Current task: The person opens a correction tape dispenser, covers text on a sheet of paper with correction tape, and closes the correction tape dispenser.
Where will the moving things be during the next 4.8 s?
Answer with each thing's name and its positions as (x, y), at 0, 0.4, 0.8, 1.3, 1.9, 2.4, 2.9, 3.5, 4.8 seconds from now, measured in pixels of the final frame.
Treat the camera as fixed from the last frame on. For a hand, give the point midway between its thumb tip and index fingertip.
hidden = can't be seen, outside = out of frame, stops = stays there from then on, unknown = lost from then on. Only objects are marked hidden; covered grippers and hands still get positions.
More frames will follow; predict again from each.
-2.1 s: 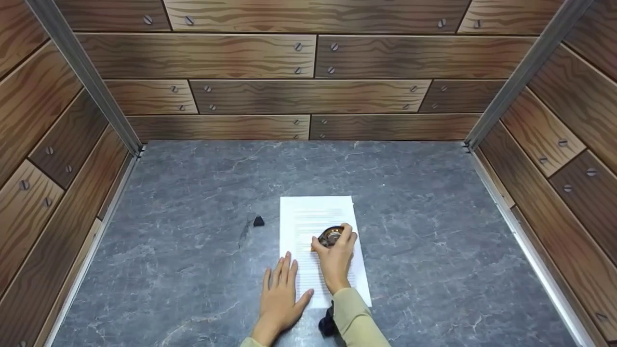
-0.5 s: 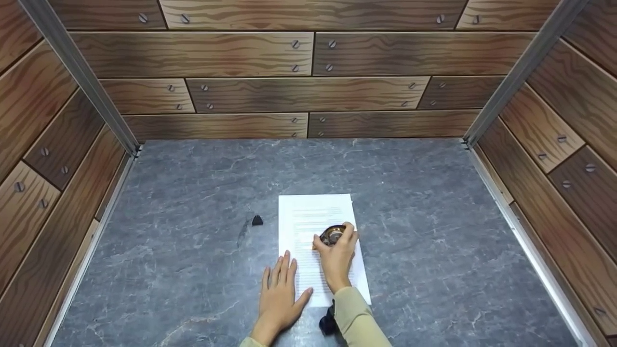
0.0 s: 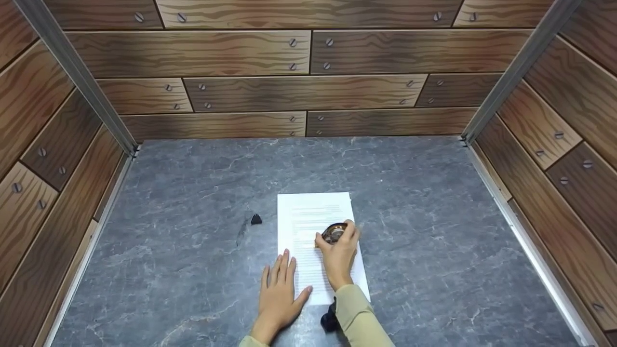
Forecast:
black and yellow correction tape dispenser: (335, 233) (340, 234) (346, 234) (353, 233) (358, 234) (362, 233) (340, 235) (327, 242) (322, 241)
right hand: (339, 229) (345, 229) (351, 230) (357, 230) (362, 230) (365, 229) (343, 230) (332, 238) (327, 237)

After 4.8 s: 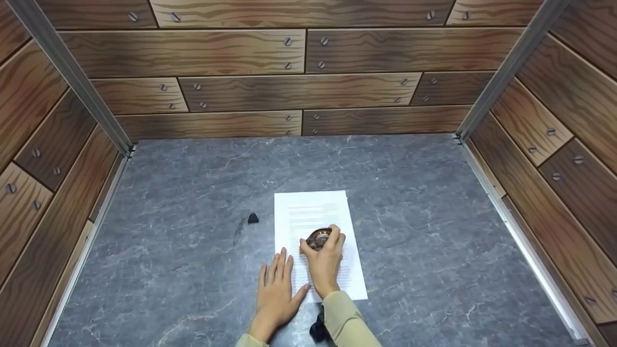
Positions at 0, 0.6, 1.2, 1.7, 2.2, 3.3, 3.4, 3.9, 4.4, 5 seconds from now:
black and yellow correction tape dispenser: (319, 239) (321, 238) (322, 239) (323, 238) (324, 239) (330, 238) (331, 239) (334, 239) (339, 238) (347, 238)
right hand: (324, 235) (326, 235) (327, 234) (328, 234) (329, 235) (335, 235) (336, 234) (339, 234) (344, 234) (351, 233)

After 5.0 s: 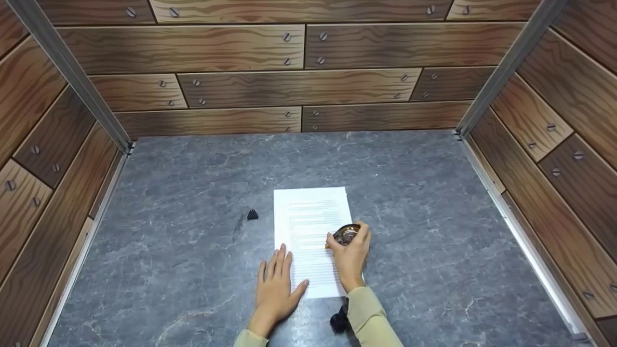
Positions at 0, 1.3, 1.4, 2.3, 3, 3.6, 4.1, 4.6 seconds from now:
black and yellow correction tape dispenser: (346, 234) (355, 234) (356, 235) (344, 238) (327, 246) (328, 247) (325, 245) (320, 243)
right hand: (350, 230) (359, 230) (361, 230) (347, 233) (331, 240) (331, 241) (329, 239) (325, 238)

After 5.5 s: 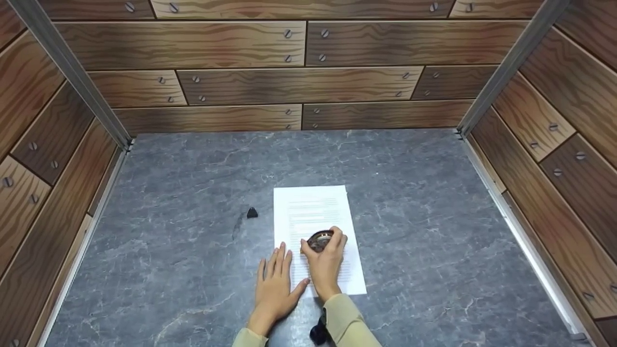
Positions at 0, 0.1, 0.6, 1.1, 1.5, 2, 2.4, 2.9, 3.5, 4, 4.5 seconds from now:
black and yellow correction tape dispenser: (320, 241) (321, 241) (330, 241) (338, 241) (345, 240) (352, 240) (357, 240) (359, 240) (359, 241) (334, 245) (324, 250)
right hand: (325, 236) (326, 236) (335, 236) (343, 235) (350, 236) (357, 235) (361, 235) (362, 235) (362, 233) (338, 239) (328, 245)

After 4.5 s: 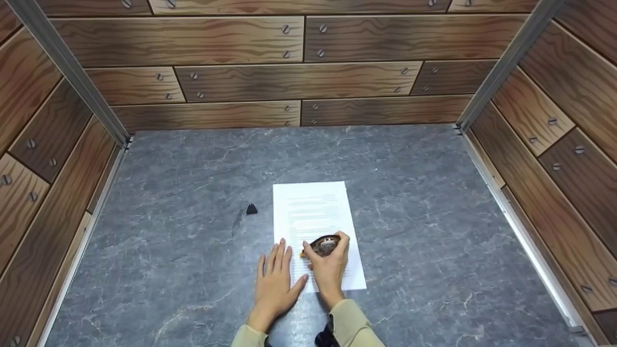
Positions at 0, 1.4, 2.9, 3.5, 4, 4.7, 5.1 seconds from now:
black and yellow correction tape dispenser: (324, 246) (316, 243) (338, 243) (341, 243) (343, 243) stops
right hand: (328, 240) (322, 240) (343, 238) (346, 238) (347, 238) stops

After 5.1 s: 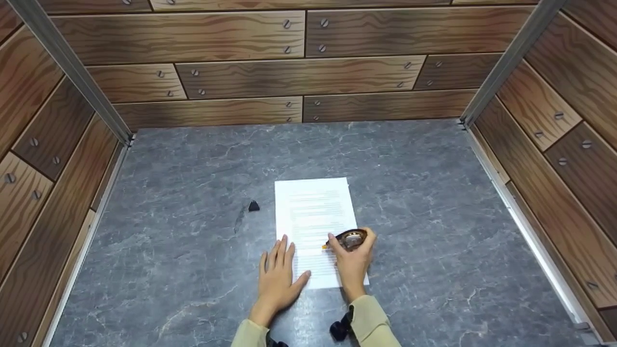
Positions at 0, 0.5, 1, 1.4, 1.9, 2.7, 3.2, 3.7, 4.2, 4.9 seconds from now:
black and yellow correction tape dispenser: (350, 240) (347, 232) (335, 235) (331, 238) (331, 231) (328, 236) (330, 238) (321, 229) (374, 205) (372, 210)
small black cap: (254, 206) (254, 206) (253, 207) (255, 209) (289, 200) (308, 213) (314, 216) (310, 205) (367, 184) (365, 192)
left hand: (310, 258) (271, 211) (268, 203) (271, 209) (300, 203) (319, 210) (325, 213) (318, 199) (310, 252) (298, 256)
right hand: (353, 233) (356, 227) (351, 236) (346, 238) (347, 234) (343, 239) (344, 239) (333, 234) (385, 210) (384, 212)

